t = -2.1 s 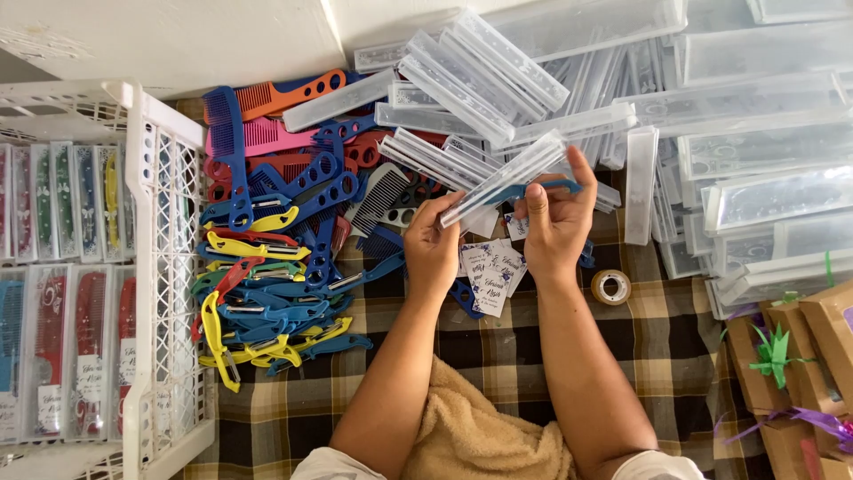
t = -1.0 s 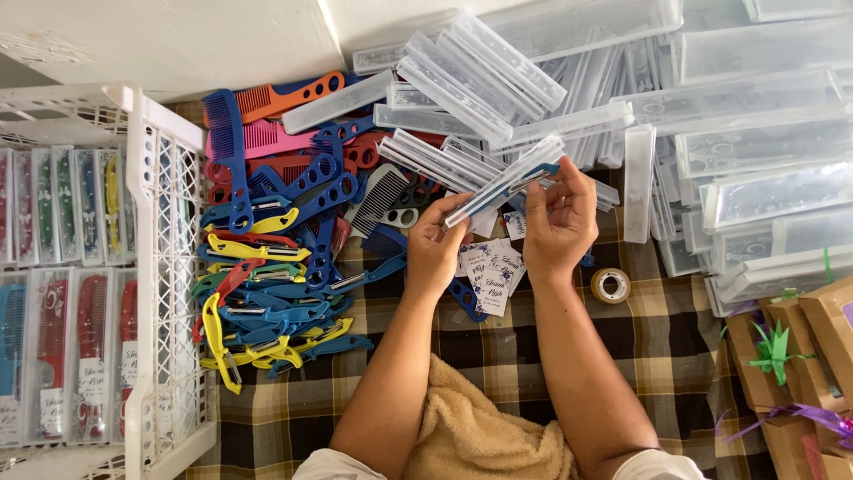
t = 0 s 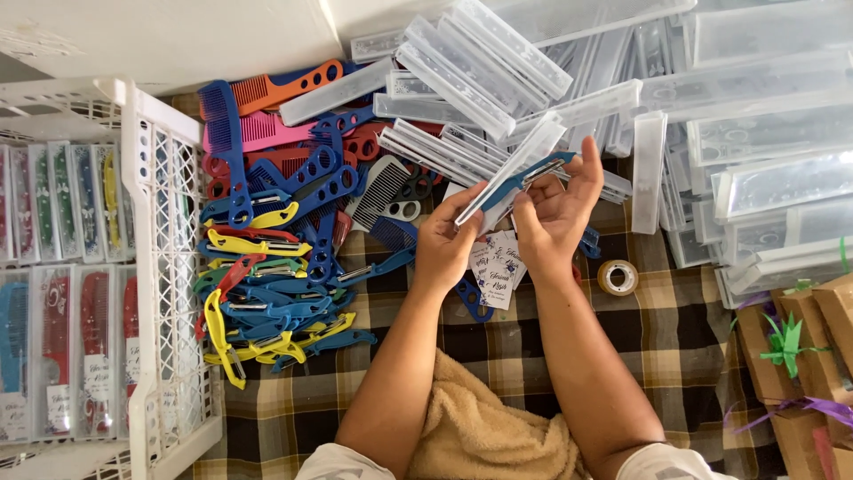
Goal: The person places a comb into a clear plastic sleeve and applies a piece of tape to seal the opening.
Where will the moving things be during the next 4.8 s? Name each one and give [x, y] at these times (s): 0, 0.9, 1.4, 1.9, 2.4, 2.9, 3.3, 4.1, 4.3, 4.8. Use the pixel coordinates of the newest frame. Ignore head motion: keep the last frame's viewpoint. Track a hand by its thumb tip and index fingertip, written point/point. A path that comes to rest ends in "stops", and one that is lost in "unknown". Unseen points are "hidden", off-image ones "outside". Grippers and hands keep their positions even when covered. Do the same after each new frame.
clear plastic sleeve: [509, 169] [524, 177] [516, 178] [526, 189] [497, 200] [487, 200] [494, 196] [483, 189] [478, 181] [473, 196]
teal comb-like tool with blade: [522, 179] [524, 183] [520, 182] [525, 191] [494, 192] [483, 191] [490, 188] [480, 181] [475, 174] [470, 193]
left hand: [481, 213]/[485, 185] [499, 233]/[501, 194] [489, 228]/[491, 194] [507, 273]/[510, 198] [492, 220]/[486, 187] [482, 215]/[477, 186] [486, 218]/[483, 184] [479, 211]/[470, 178] [478, 209]/[466, 174] [474, 216]/[477, 197]
right hand: [520, 192]/[595, 143] [546, 179]/[557, 158] [553, 183]/[573, 158] [540, 182]/[562, 164] [501, 193]/[510, 171] [477, 203]/[485, 180] [489, 196]/[499, 171] [509, 193]/[511, 168] [483, 201]/[494, 178] [481, 207]/[487, 196]

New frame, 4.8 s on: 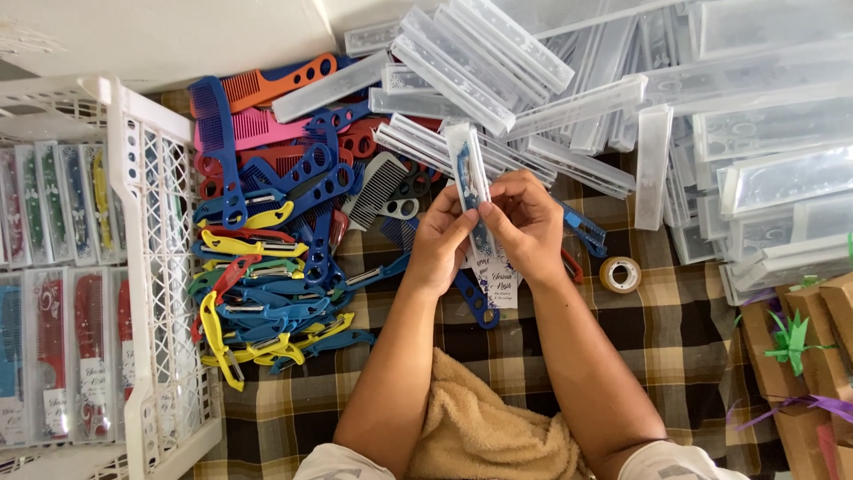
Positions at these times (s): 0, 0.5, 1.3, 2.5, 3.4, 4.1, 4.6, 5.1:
clear plastic sleeve: [473, 191] [466, 186] [435, 183] [445, 192] [444, 191] [439, 193] [436, 203] [443, 205]
teal comb-like tool with blade: [471, 187] [465, 183] [434, 180] [444, 186] [443, 187] [436, 187] [433, 196] [441, 199]
small yellow tape roll: [620, 275] [620, 275] [620, 275] [617, 271] [513, 288] [498, 273] [481, 193] [487, 205]
left hand: [475, 211]/[478, 191] [474, 209]/[472, 190] [441, 194]/[447, 183] [447, 193]/[455, 178] [441, 194]/[449, 181] [437, 192]/[443, 180] [467, 210]/[459, 187] [482, 217]/[476, 198]
right hand: [482, 202]/[488, 190] [478, 195]/[480, 183] [457, 213]/[454, 195] [601, 247]/[600, 221] [529, 275]/[538, 245] [513, 265]/[504, 260] [492, 197]/[494, 175] [495, 205]/[494, 195]

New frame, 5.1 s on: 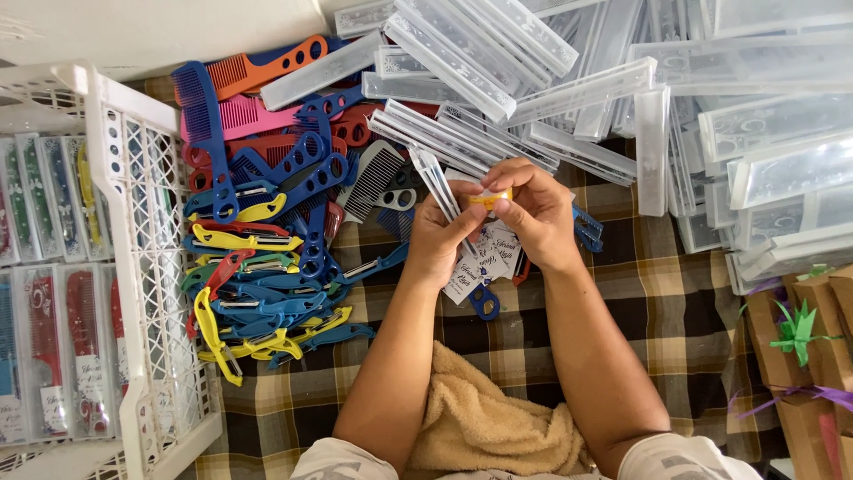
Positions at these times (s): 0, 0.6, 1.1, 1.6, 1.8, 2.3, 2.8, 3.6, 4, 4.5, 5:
clear plastic sleeve: [443, 199] [448, 197] [457, 197] [454, 191] [447, 189] [441, 188] [466, 190] [484, 207] [488, 210] [496, 218] [499, 227]
teal comb-like tool with blade: [440, 192] [446, 190] [457, 189] [452, 184] [445, 182] [440, 184] [464, 183] [480, 200] [485, 203] [492, 211] [496, 221]
small yellow tape roll: [488, 199] [490, 202] [492, 200] [509, 188] [506, 184] [492, 171] [493, 173] [503, 174] [505, 174] [518, 157] [519, 164]
left hand: [482, 211]/[476, 191] [481, 207]/[477, 188] [483, 199]/[488, 181] [467, 192]/[458, 183] [456, 190]/[451, 176] [435, 190]/[450, 168] [477, 202]/[472, 182] [498, 219]/[496, 192] [500, 223]/[503, 189] [510, 233]/[515, 203] [513, 251]/[523, 215]
right hand: [496, 199]/[495, 188] [505, 204]/[495, 195] [506, 199]/[503, 194] [536, 183]/[527, 177] [532, 181]/[527, 176] [476, 201]/[480, 179] [485, 198]/[491, 176] [496, 193]/[498, 190] [503, 192]/[501, 190] [511, 186]/[514, 170] [521, 193]/[515, 184]

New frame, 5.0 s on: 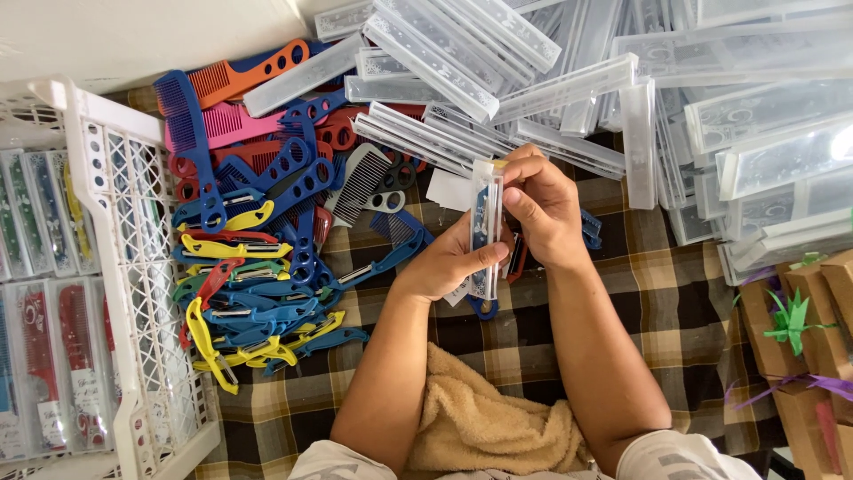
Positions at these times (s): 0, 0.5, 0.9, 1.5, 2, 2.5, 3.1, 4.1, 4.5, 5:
clear plastic sleeve: [485, 228] [465, 220] [450, 212] [429, 196] [401, 212] [430, 212] [428, 211] stops
teal comb-like tool with blade: [481, 223] [461, 214] [447, 206] [427, 193] [396, 208] [428, 208] [425, 207] [428, 203] stops
small yellow tape roll: [500, 165] [494, 171] [486, 178] [487, 178] [481, 191] [488, 200] [477, 203] stops
left hand: [501, 252]/[510, 214] [492, 240]/[483, 221] [470, 221]/[453, 190] [449, 199]/[448, 175] [434, 207]/[417, 209] [478, 217]/[473, 193] [476, 212]/[470, 195] [469, 207]/[472, 186] stops
right hand: [503, 194]/[497, 185] [487, 189]/[494, 166] [480, 190]/[474, 172] [502, 187]/[495, 163] [496, 201]/[489, 184] [514, 203]/[504, 188] [495, 200]/[490, 193] [500, 196]/[491, 191] stops

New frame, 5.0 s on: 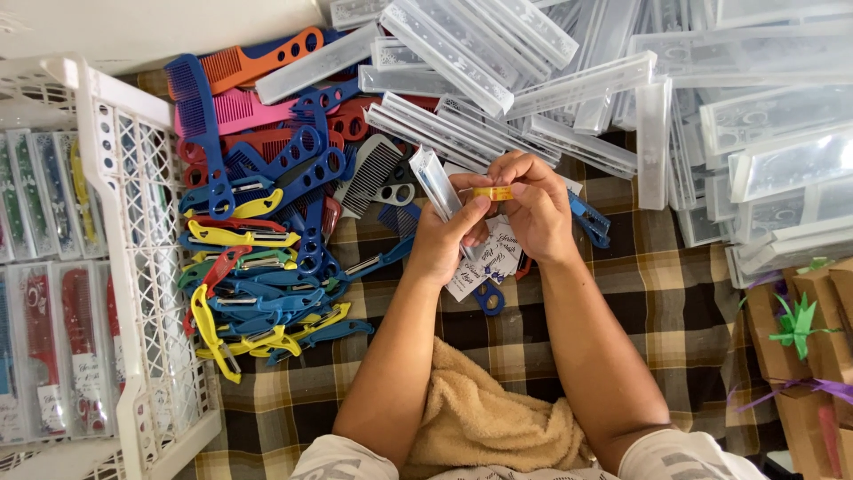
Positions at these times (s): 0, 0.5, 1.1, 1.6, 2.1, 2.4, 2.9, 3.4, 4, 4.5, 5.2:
right hand: [515, 187]/[505, 184] [513, 187]/[502, 184] [510, 186]/[498, 183] [500, 189]/[496, 190] [494, 208]/[493, 207] [496, 201]/[507, 203] [492, 196]/[504, 204] [493, 194]/[503, 201] [494, 194]/[504, 204] [495, 192]/[506, 202] [506, 196]/[501, 201]

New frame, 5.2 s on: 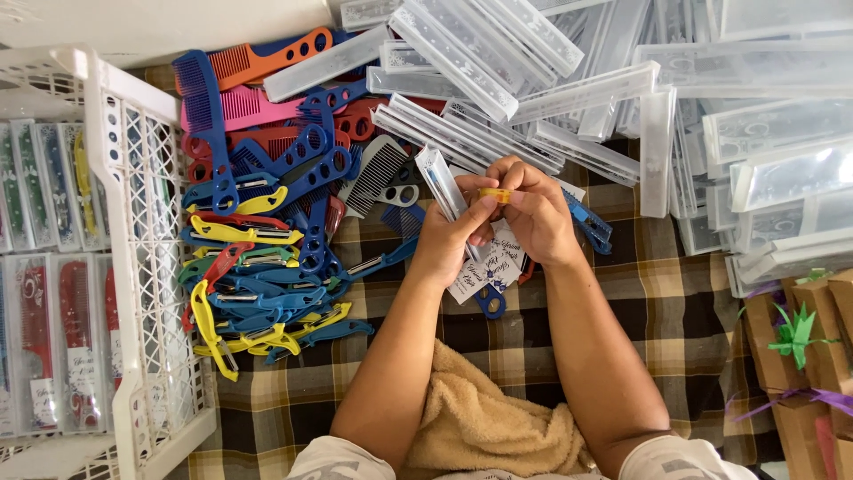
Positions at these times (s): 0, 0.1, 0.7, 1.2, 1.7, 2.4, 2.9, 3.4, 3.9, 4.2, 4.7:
left hand: [493, 201]/[493, 182] [493, 201]/[495, 182] [491, 199]/[491, 179] [488, 199]/[490, 180] [488, 197]/[490, 176] [483, 195]/[489, 180] [482, 194]/[488, 179] [449, 189]/[455, 163] [492, 206]/[487, 184] [465, 193]/[473, 180] [471, 193]/[476, 177]
right hand: [511, 202]/[506, 206] [511, 204]/[506, 207] [510, 197]/[505, 202] [508, 197]/[505, 202] [506, 197]/[503, 202] [511, 197]/[505, 205] [500, 205]/[502, 219] [521, 195]/[509, 216] [510, 199]/[503, 215] [510, 207]/[487, 212] [505, 224]/[492, 224]

